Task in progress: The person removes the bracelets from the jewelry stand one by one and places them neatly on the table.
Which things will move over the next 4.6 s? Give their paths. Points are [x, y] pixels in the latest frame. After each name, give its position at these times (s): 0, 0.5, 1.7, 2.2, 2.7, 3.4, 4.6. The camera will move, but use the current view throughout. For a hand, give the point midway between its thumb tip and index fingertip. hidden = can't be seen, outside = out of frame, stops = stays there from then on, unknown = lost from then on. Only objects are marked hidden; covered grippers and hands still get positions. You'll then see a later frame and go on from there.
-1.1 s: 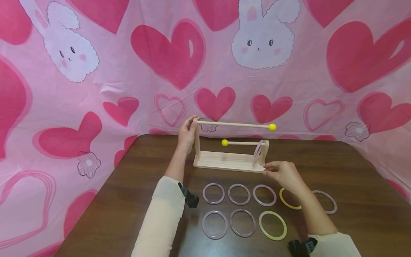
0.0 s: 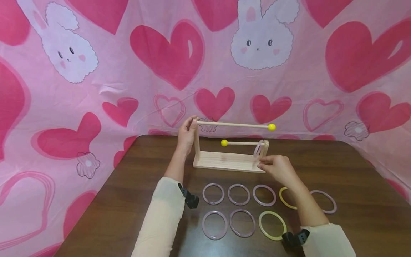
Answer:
pale pink bangle bracelet: [258, 149] [258, 149] [258, 148] [258, 147] [258, 146] [256, 145] [250, 145]
right hand: [260, 163] [260, 155] [257, 151] [259, 152] [258, 151] [259, 149] [254, 149]

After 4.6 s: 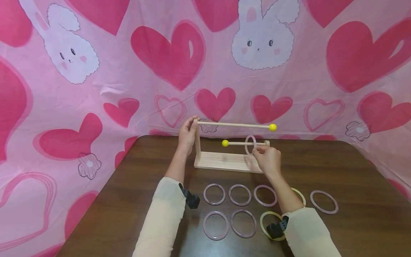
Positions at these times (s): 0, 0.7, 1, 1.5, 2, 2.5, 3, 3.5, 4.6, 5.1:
pale pink bangle bracelet: [250, 145] [248, 145] [245, 146] [244, 146] [241, 147] [238, 146] [235, 146] [231, 145] stops
right hand: [255, 149] [252, 149] [250, 149] [248, 150] [247, 151] [243, 151] [239, 150] [236, 148] stops

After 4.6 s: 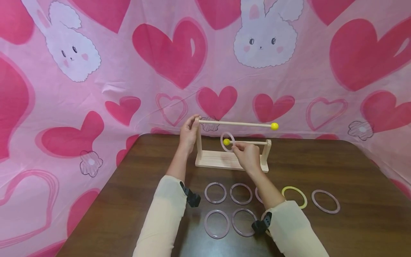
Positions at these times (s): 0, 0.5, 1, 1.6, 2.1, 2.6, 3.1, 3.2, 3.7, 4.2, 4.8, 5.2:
pale pink bangle bracelet: [227, 142] [230, 142] [234, 143] [239, 144] [243, 145] [250, 148] [257, 151] [259, 152] [268, 156] [277, 161] [288, 168] [295, 172]
right hand: [233, 145] [236, 145] [241, 147] [245, 148] [250, 150] [258, 154] [267, 157] [269, 158] [279, 162] [288, 167] [300, 174] [309, 179]

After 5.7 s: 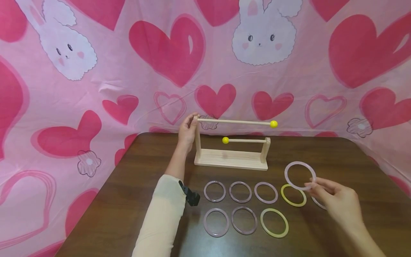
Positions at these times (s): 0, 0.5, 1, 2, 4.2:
pale pink bangle bracelet: [301, 176] [307, 181] [307, 193] [307, 220] [306, 232]
right hand: [315, 182] [322, 188] [323, 199] [322, 220] [324, 224]

